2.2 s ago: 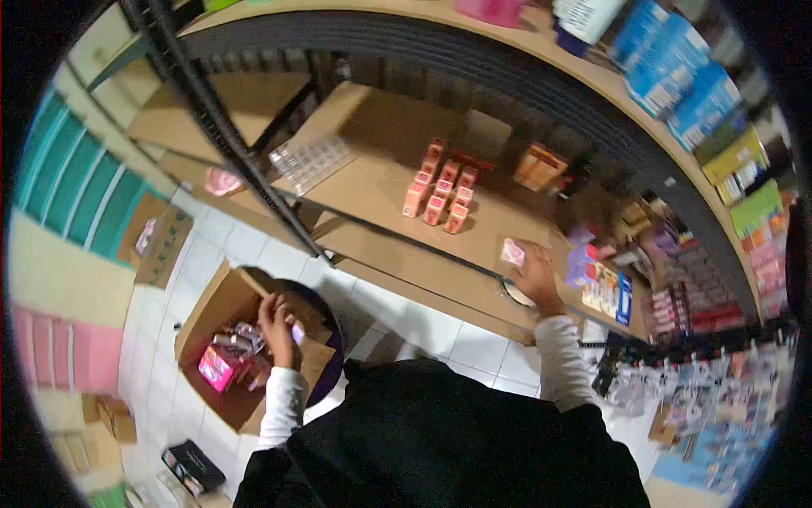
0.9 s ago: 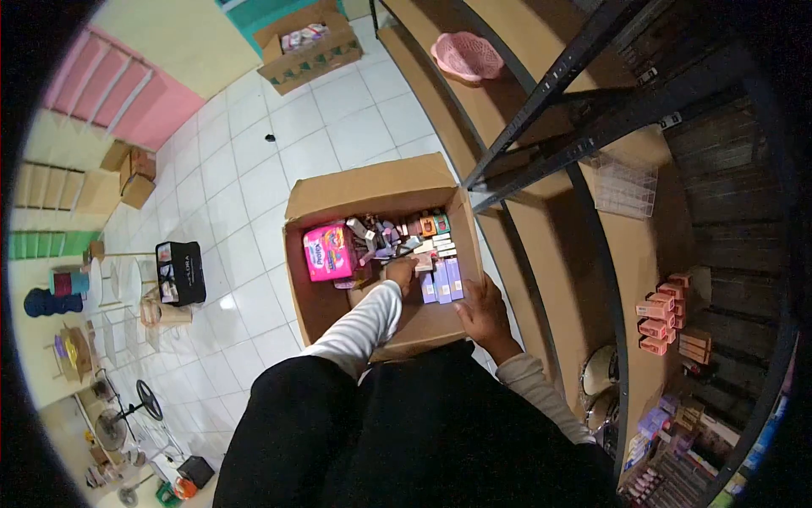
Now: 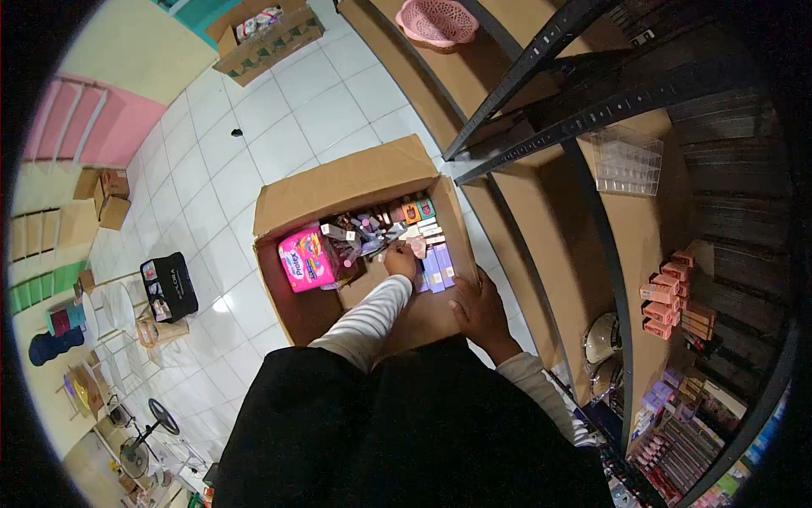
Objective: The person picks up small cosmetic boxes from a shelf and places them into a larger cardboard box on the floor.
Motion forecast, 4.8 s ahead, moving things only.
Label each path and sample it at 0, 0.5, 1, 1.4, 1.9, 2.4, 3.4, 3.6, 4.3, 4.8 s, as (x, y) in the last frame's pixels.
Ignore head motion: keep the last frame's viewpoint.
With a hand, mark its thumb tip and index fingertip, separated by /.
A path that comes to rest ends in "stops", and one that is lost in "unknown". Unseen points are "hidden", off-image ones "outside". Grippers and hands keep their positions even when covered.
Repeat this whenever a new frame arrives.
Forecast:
left hand: (407, 245)/(404, 243) (401, 239)/(403, 247) (403, 234)/(405, 242) (396, 243)/(397, 245) (407, 242)/(403, 238) (404, 239)/(401, 232) (396, 238)/(392, 231) (399, 239)/(396, 230) (408, 280)/(413, 259) (409, 268)/(409, 258)

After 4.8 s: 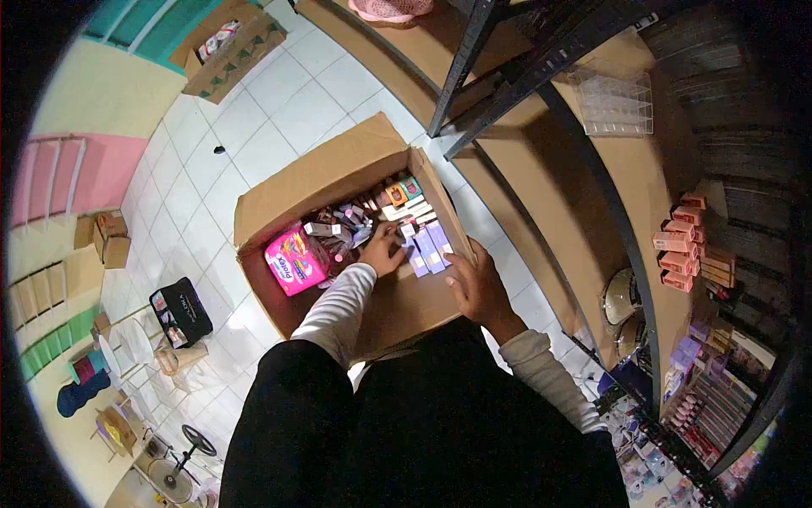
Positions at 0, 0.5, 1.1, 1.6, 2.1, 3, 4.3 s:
purple cosmetic box with red end: hidden hidden hidden (680, 357) (680, 357) (608, 325) (385, 241)
left hand: (403, 252)/(401, 241) (391, 230)/(391, 231) (389, 238)/(393, 234) (380, 240)/(385, 238) (480, 290)/(463, 258) (617, 410)/(635, 382) (391, 251)/(386, 250)
right hand: (454, 280)/(453, 255) (452, 280)/(452, 254) (453, 281)/(451, 256) (510, 302)/(516, 274) (684, 371)/(700, 375) (627, 383)/(648, 365) (467, 276)/(470, 245)

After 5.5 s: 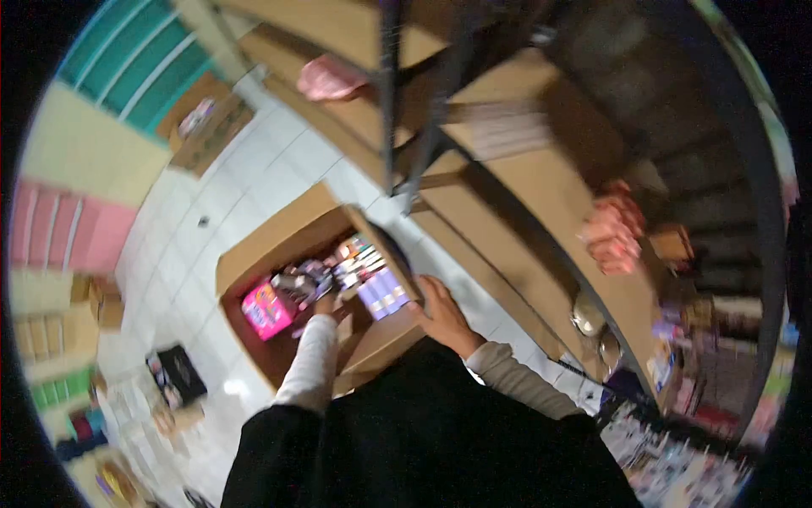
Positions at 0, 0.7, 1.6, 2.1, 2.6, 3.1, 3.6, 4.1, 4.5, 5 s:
purple cosmetic box with red end: hidden (668, 331) (585, 350) (365, 323) (345, 308) (348, 292) (344, 275) stops
purple cosmetic box with red end: (670, 311) (670, 311) (670, 311) (665, 305) (596, 308) (467, 311) (441, 314) (416, 315) (417, 319) (423, 322)
left hand: (332, 288)/(339, 289) (515, 310)/(505, 281) (596, 376)/(600, 347) (392, 342)/(370, 321) (352, 324)/(341, 318) (356, 306)/(352, 304) (344, 281)/(346, 285) (355, 289)/(354, 290) (347, 275)/(350, 281) (353, 273)/(351, 290)
right hand: (414, 303)/(421, 277) (669, 348)/(685, 337) (634, 367)/(644, 343) (662, 312)/(665, 313) (603, 314)/(610, 279) (474, 320)/(474, 285) (448, 322)/(452, 291) (422, 324)/(426, 292) (424, 328)/(428, 297) (430, 330)/(434, 301)

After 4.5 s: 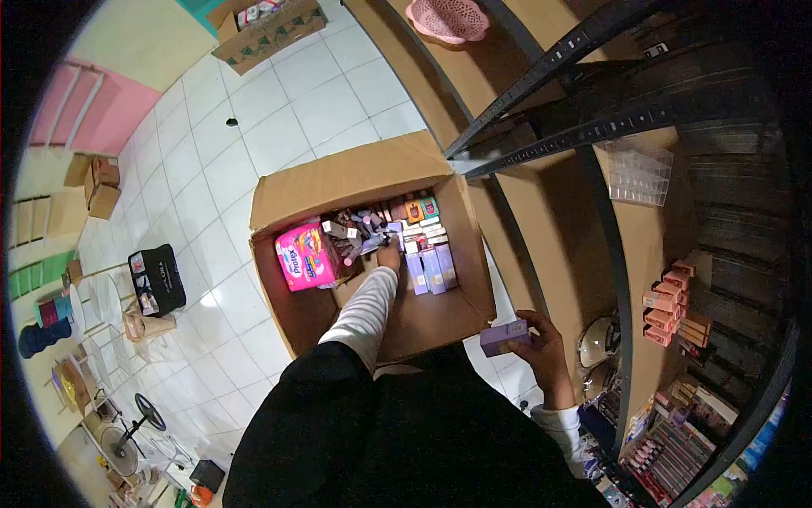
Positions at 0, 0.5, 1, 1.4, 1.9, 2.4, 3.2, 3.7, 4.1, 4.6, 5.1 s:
purple cosmetic box with red end: (505, 337) (507, 339) (507, 337) (461, 309) (389, 277) (397, 245) (388, 236) stops
left hand: (397, 236)/(395, 242) (401, 234)/(390, 250) (391, 234)/(388, 247) (428, 285)/(429, 276) (395, 281)/(395, 288) (398, 252)/(402, 253) (390, 257)/(384, 255) (388, 270)/(391, 276) (403, 297)/(397, 283) (343, 346)/(332, 330) (362, 329)/(351, 309)
right hand: (508, 346)/(518, 314) (510, 349)/(520, 318) (509, 346)/(525, 312) (466, 306)/(473, 281) (453, 307)/(462, 280) (471, 296)/(488, 266) (472, 298)/(475, 278) (570, 333)/(580, 320) (661, 262)/(674, 250) (655, 214)/(655, 202) (655, 213)/(655, 199)

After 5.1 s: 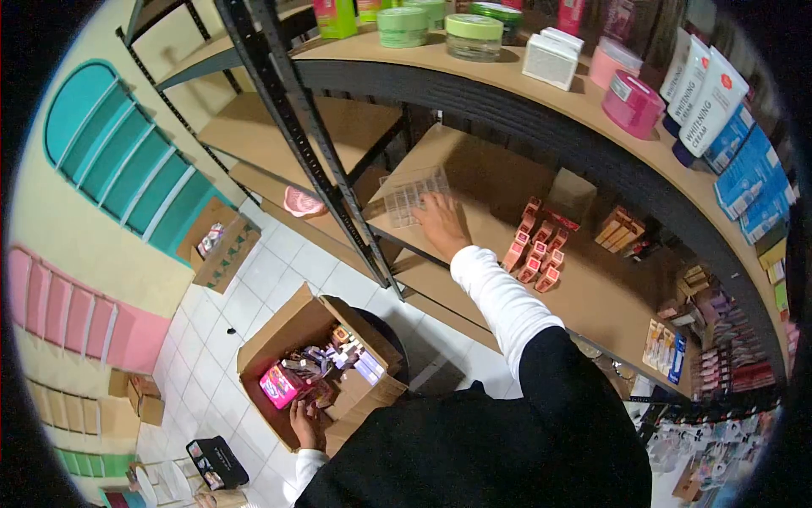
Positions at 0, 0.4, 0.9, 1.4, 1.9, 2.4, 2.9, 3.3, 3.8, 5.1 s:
slim coral cosmetic box: (554, 262) (554, 262) (554, 262) (554, 262) (570, 251) (504, 323) (446, 356) (396, 358) (321, 377) (384, 362)
slim coral cosmetic box: (547, 279) (547, 279) (547, 279) (547, 279) (547, 279) (547, 279) (554, 277) (403, 362) (327, 376) (390, 359)
left hand: (300, 402)/(297, 396) (303, 387)/(296, 379) (378, 335)/(363, 321) (386, 362)/(369, 350) (425, 363)/(414, 346) (511, 341)/(503, 322) (452, 371)/(443, 359) (394, 373)/(389, 358) (323, 380)/(318, 375) (384, 366)/(376, 367)
right hand: (420, 217)/(415, 210) (423, 219)/(423, 199) (637, 237)/(650, 227) (569, 263)/(566, 252) (583, 258)/(584, 241) (533, 318)/(532, 294) (551, 282)/(556, 268) (397, 363)/(392, 343) (336, 349)/(335, 323) (352, 344)/(356, 329)

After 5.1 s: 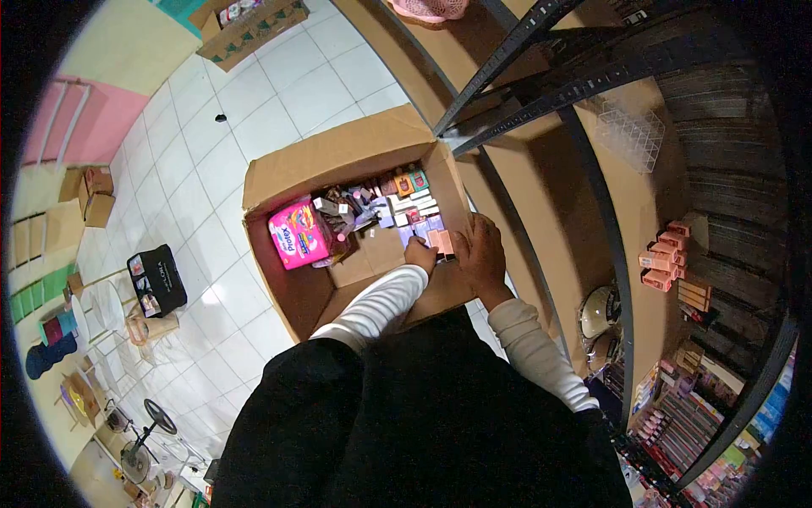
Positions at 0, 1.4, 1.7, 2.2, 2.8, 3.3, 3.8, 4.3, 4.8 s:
left hand: (437, 248)/(423, 243) (437, 239)/(440, 231) (437, 240)/(439, 232) (436, 241)/(442, 234) (445, 239)/(445, 235) (437, 241)/(437, 236) (430, 250)/(427, 248) (427, 256)/(427, 253) (448, 244)/(447, 231)
right hand: (459, 234)/(474, 215) (461, 231)/(477, 214) (460, 232)/(477, 214) (462, 232)/(478, 214) (460, 231)/(478, 214) (461, 231)/(478, 213) (461, 233)/(479, 214) (475, 247)/(492, 225) (671, 311)/(686, 305)

